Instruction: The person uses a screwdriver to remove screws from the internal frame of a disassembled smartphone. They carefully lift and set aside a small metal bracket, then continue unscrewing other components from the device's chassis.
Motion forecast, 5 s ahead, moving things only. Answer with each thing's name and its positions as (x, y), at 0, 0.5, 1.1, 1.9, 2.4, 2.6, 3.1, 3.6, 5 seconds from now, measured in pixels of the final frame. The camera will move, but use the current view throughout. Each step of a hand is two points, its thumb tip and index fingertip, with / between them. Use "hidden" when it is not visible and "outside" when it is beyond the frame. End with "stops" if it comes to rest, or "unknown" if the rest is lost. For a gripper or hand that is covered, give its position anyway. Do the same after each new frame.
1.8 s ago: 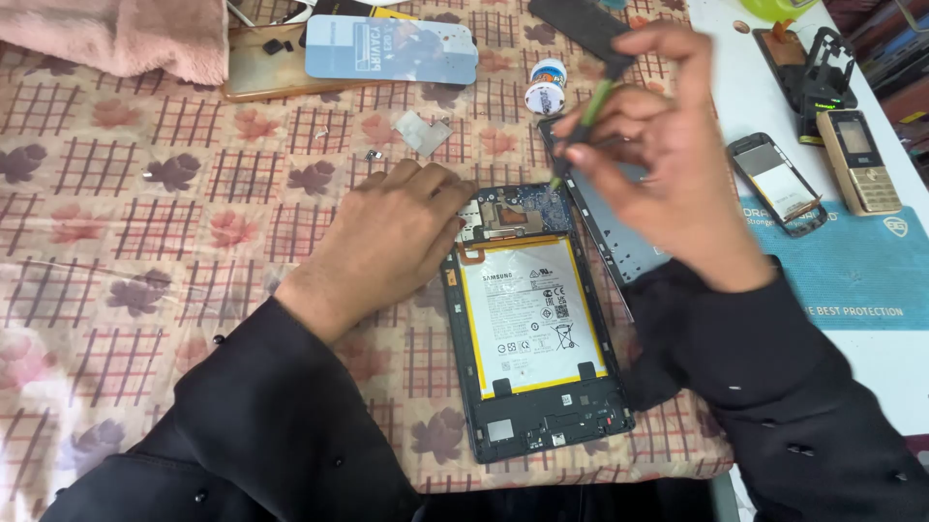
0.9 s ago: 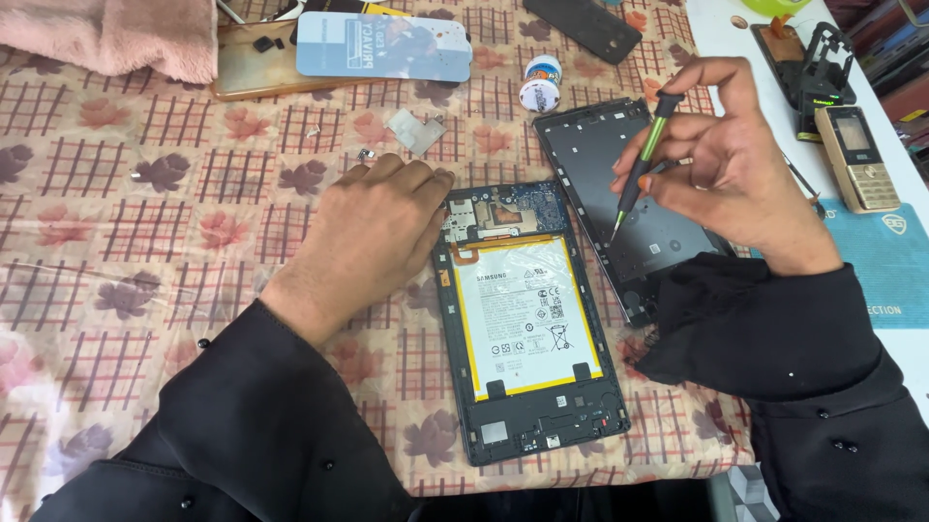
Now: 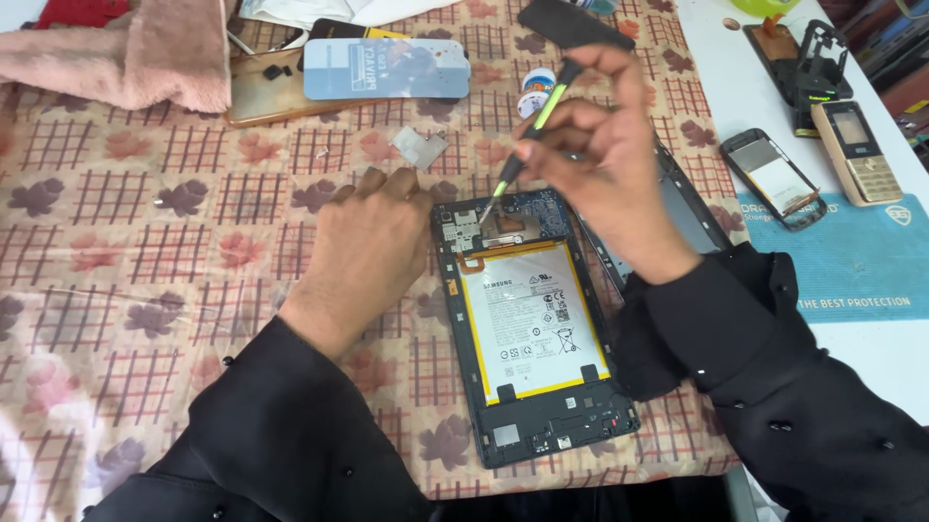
green and black screwdriver: (530, 135) (504, 148) (503, 148) (464, 181) (466, 177) (446, 186) (503, 143) (535, 125) (583, 124)
left hand: (415, 225)/(412, 215) (417, 223)/(408, 222) (420, 221)/(419, 215) (420, 224)/(419, 218) (420, 223)/(423, 212) (421, 224)/(415, 216) (424, 219)/(417, 219) (392, 209)/(402, 188) (460, 234)/(459, 210)
right hand: (526, 147)/(574, 55) (495, 156)/(542, 77) (492, 163)/(541, 82) (475, 194)/(483, 128) (454, 188)/(484, 120) (461, 205)/(467, 149) (502, 158)/(557, 101) (527, 141)/(586, 80) (575, 135)/(651, 77)

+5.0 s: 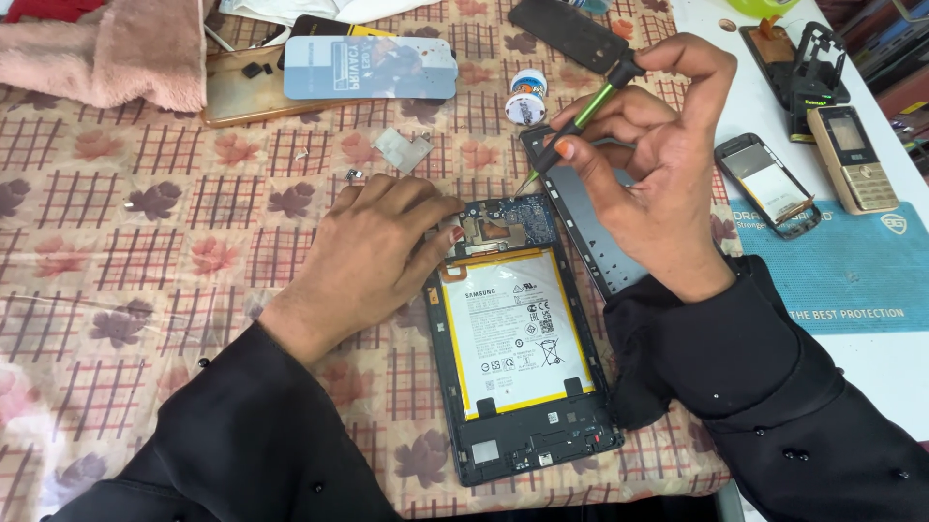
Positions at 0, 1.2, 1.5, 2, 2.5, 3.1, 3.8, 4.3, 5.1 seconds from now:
green and black screwdriver: (575, 128) (517, 184) (515, 189) (514, 190) (488, 156) (445, 151) (437, 154) (435, 153) (424, 162)
left hand: (452, 236)/(452, 212) (420, 225)/(442, 189) (392, 219)/(425, 180) (394, 224)/(427, 180) (387, 218)/(419, 169) (387, 222)/(415, 166) (386, 223)/(414, 170) (388, 222)/(411, 168) (388, 220)/(405, 171)
right hand: (568, 139)/(642, 82) (520, 200)/(573, 139) (514, 208)/(565, 146) (513, 211)/(561, 149) (490, 161)/(539, 100) (447, 167)/(479, 99) (437, 169)/(469, 104) (437, 159)/(465, 104) (435, 173)/(447, 118)

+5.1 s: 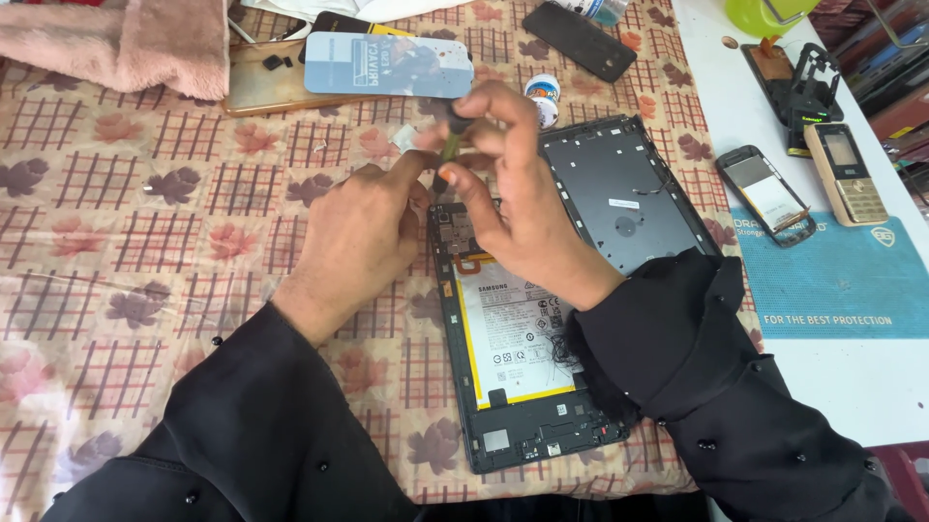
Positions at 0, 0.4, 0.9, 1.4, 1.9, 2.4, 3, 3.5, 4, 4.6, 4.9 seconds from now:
green and black screwdriver: (447, 157) (451, 165) (441, 169) (469, 156) (465, 145) (520, 143) (503, 143) (487, 153) (499, 155) (503, 162) (498, 155)
left hand: (404, 214)/(422, 166) (402, 213)/(416, 192) (401, 216)/(421, 210) (405, 207)/(423, 204) (404, 210)/(424, 204) (416, 215)/(426, 213) (441, 231)/(459, 220) stops
right hand: (456, 168)/(474, 114) (452, 182)/(476, 136) (448, 189)/(462, 135) (452, 175)/(499, 100) (459, 166)/(505, 89) (516, 170)/(566, 94) (498, 174)/(541, 89) (491, 178)/(514, 111) (483, 176)/(528, 100) (475, 173)/(538, 112) (475, 175)/(522, 101)

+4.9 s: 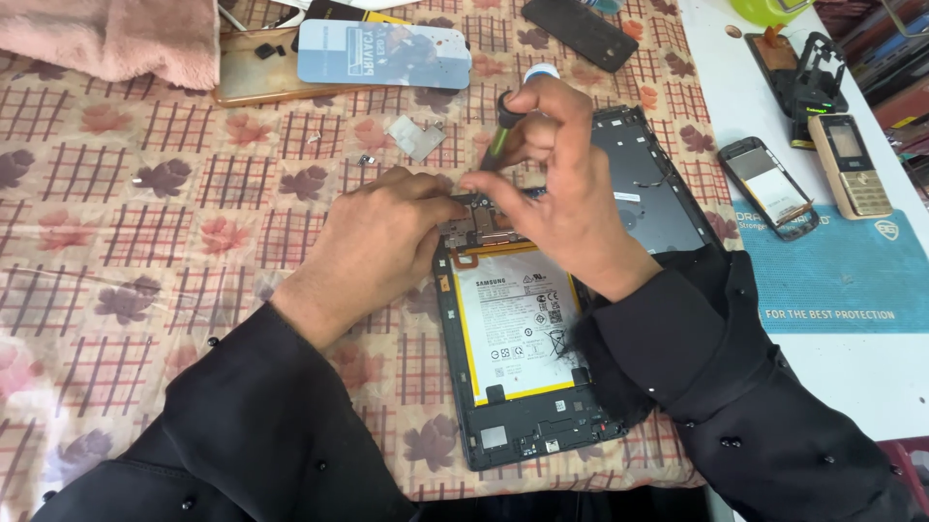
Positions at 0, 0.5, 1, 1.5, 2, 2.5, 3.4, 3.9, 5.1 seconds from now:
green and black screwdriver: (495, 149) (494, 147) (509, 139) (507, 143) (511, 142) (514, 139) (531, 132) (576, 96) (580, 100)
left hand: (438, 234)/(455, 216) (439, 236)/(454, 220) (435, 232)/(455, 214) (433, 232)/(454, 213) (435, 229)/(450, 214) (429, 221)/(456, 184) (436, 231)/(465, 204) (452, 199)/(465, 192) (486, 198)/(474, 178)
right hand: (471, 169)/(519, 93) (498, 172)/(524, 100) (503, 161)/(550, 92) (499, 170)/(543, 102) (501, 161)/(550, 97) (516, 154)/(555, 98) (530, 147)/(576, 88) (569, 109)/(642, 39) (574, 116)/(649, 44)

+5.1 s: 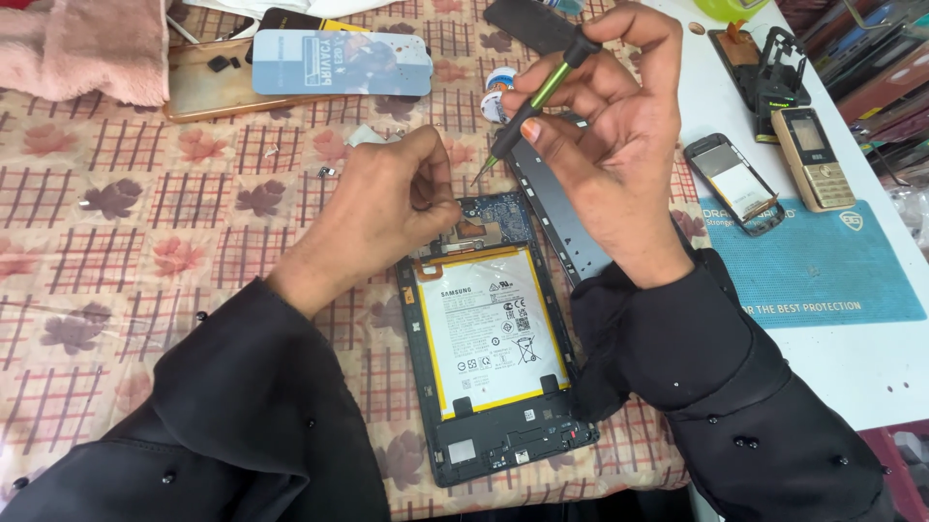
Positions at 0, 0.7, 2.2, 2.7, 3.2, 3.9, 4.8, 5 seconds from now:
green and black screwdriver: (531, 106) (533, 103) (524, 115) (510, 128) (501, 141) (561, 114) (557, 139) (556, 139)
left hand: (450, 204)/(437, 184) (457, 192)/(465, 176) (460, 204)/(464, 176) (462, 205)/(465, 175) (456, 205)/(469, 157) (443, 205)/(465, 160) (451, 216)/(456, 187) (449, 216)/(452, 189)
right hand: (528, 122)/(593, 49) (525, 116)/(602, 51) (520, 123)/(591, 66) (506, 145)/(568, 93) (494, 157)/(545, 107) (538, 137)/(614, 86) (554, 153)/(600, 98) (553, 153)/(598, 98)

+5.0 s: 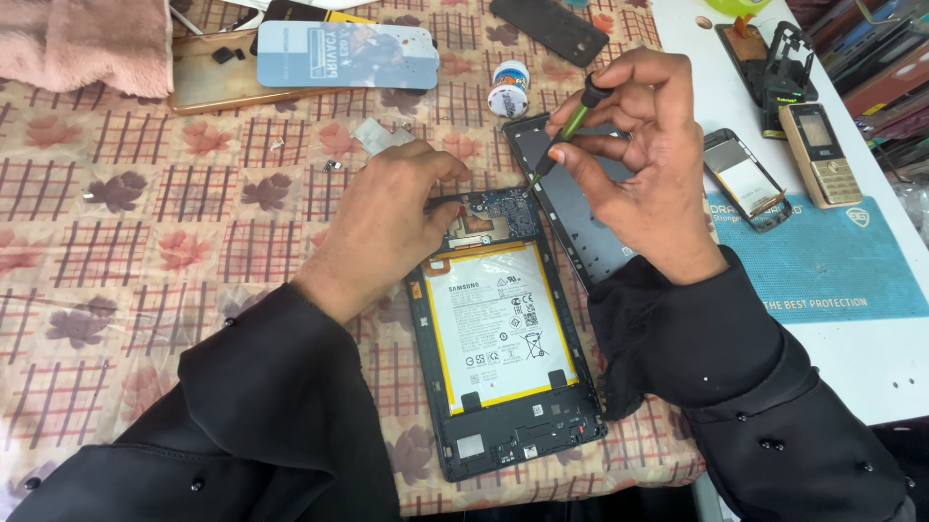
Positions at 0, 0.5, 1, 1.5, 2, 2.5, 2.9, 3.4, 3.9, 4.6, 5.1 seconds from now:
green and black screwdriver: (566, 132) (565, 132) (560, 135) (555, 133) (553, 122) (558, 124) (556, 124) (561, 122) (647, 118) (618, 145) (607, 157)
right hand: (562, 147)/(611, 90) (558, 145)/(609, 89) (553, 135)/(607, 91) (548, 139)/(592, 94) (535, 132)/(589, 73) (526, 139)/(591, 61) (535, 158)/(594, 68) (546, 149)/(606, 62) (645, 152)/(694, 35) (617, 179)/(650, 71) (608, 188)/(626, 84)

